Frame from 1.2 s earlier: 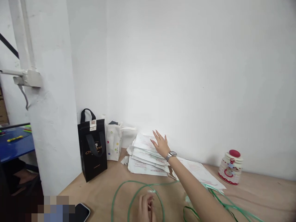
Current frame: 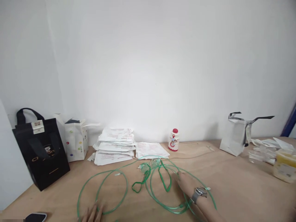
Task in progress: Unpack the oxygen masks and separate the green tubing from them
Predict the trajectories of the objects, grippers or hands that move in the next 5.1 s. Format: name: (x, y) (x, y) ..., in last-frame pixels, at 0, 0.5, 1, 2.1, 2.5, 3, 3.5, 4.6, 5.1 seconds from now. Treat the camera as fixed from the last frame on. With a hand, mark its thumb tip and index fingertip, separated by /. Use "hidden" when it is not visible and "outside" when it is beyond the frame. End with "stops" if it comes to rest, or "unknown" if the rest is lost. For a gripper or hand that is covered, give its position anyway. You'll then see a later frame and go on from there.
loose green tubing: (104, 192) (108, 188) (118, 179) (113, 169) (126, 156) (118, 151) (121, 167) (77, 167) (116, 174)
right hand: (176, 175)/(176, 177) (162, 171)/(156, 165) (132, 151)/(126, 141) (124, 154)/(121, 145) (144, 138)/(142, 142) (136, 142)/(133, 139) (128, 149)/(125, 154) (150, 136)/(148, 137) (126, 154)/(130, 165)

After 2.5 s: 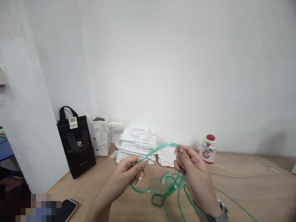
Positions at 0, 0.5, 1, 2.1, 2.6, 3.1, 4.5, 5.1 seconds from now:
loose green tubing: hidden hidden hidden (120, 174) hidden hidden (133, 157) hidden
left hand: (146, 158)/(143, 171) (124, 144)/(128, 153) (143, 159)/(147, 154) (86, 153)/(86, 164) (141, 164)/(136, 180) (146, 164)/(146, 166) (109, 143)/(110, 159) (108, 145)/(112, 154)
right hand: (179, 147)/(174, 152) (169, 152)/(161, 146) (158, 159)/(153, 164) (183, 144)/(179, 144) (154, 164)/(159, 179) (157, 174)/(152, 181) (174, 153)/(167, 154) (150, 160)/(147, 150)

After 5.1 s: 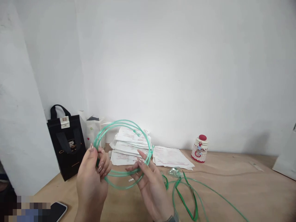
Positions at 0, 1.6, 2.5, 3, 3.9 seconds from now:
clear oxygen mask with green strap and tagged tubing: (175, 173) (175, 173) (175, 173) (175, 171) (175, 166)
left hand: (100, 144)/(104, 154) (115, 154)/(126, 157) unknown
right hand: (142, 159)/(141, 150) (159, 151)/(154, 157) (128, 183)/(125, 185) (176, 171)/(172, 167) (169, 159)/(170, 162)

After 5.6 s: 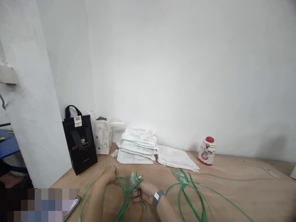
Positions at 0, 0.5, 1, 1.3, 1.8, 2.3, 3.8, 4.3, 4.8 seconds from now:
loose green tubing: hidden (113, 200) (136, 180) (142, 177) (148, 174) (148, 188) (157, 197) (141, 172) (124, 153)
clear oxygen mask with green strap: (135, 183) (135, 182) (152, 161) (169, 158) (170, 170) (171, 177) (173, 180) (138, 137) (99, 126)
right hand: (129, 180)/(128, 186) (130, 184)/(130, 182) (147, 156)/(145, 159) (168, 153)/(162, 144) (173, 166)/(160, 160) (169, 171)/(158, 165) (165, 181)/(169, 180) (178, 148)/(174, 142) (132, 171)/(132, 204)

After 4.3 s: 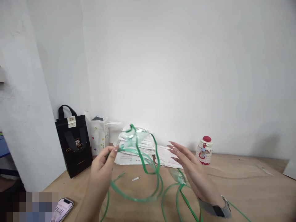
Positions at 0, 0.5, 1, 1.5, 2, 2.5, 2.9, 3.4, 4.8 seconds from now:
loose green tubing: (136, 176) (118, 155) (117, 151) (128, 163) (142, 176) (142, 173) (147, 183) (149, 183) (156, 193)
clear oxygen mask with green strap: (134, 138) (92, 126) (75, 125) (106, 126) (135, 132) (122, 128) (143, 136) (143, 134) (158, 149)
left hand: (117, 147)/(119, 153) (89, 145)/(89, 161) (81, 145)/(76, 159) (100, 142)/(95, 156) (119, 146)/(120, 153) (111, 145)/(113, 152) (128, 149)/(128, 152) (129, 150)/(131, 151) (144, 162)/(141, 174)
right hand: (175, 149)/(171, 142) (128, 173)/(128, 208) (159, 150)/(155, 149) (191, 145)/(186, 144) (174, 146)/(166, 149) (169, 152)/(163, 155) (166, 157)/(159, 159) (164, 164)/(155, 152) (168, 162)/(168, 153)

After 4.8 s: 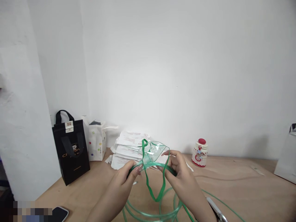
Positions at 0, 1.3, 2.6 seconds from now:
loose green tubing: (152, 194) (157, 206) (198, 158)
clear oxygen mask with green strap: (154, 152) (146, 172) (179, 176)
left hand: (140, 164)/(137, 177) (137, 178)/(147, 183) (106, 156)/(100, 141)
right hand: (163, 164)/(162, 155) (148, 179)/(142, 178) (181, 163)/(178, 163)

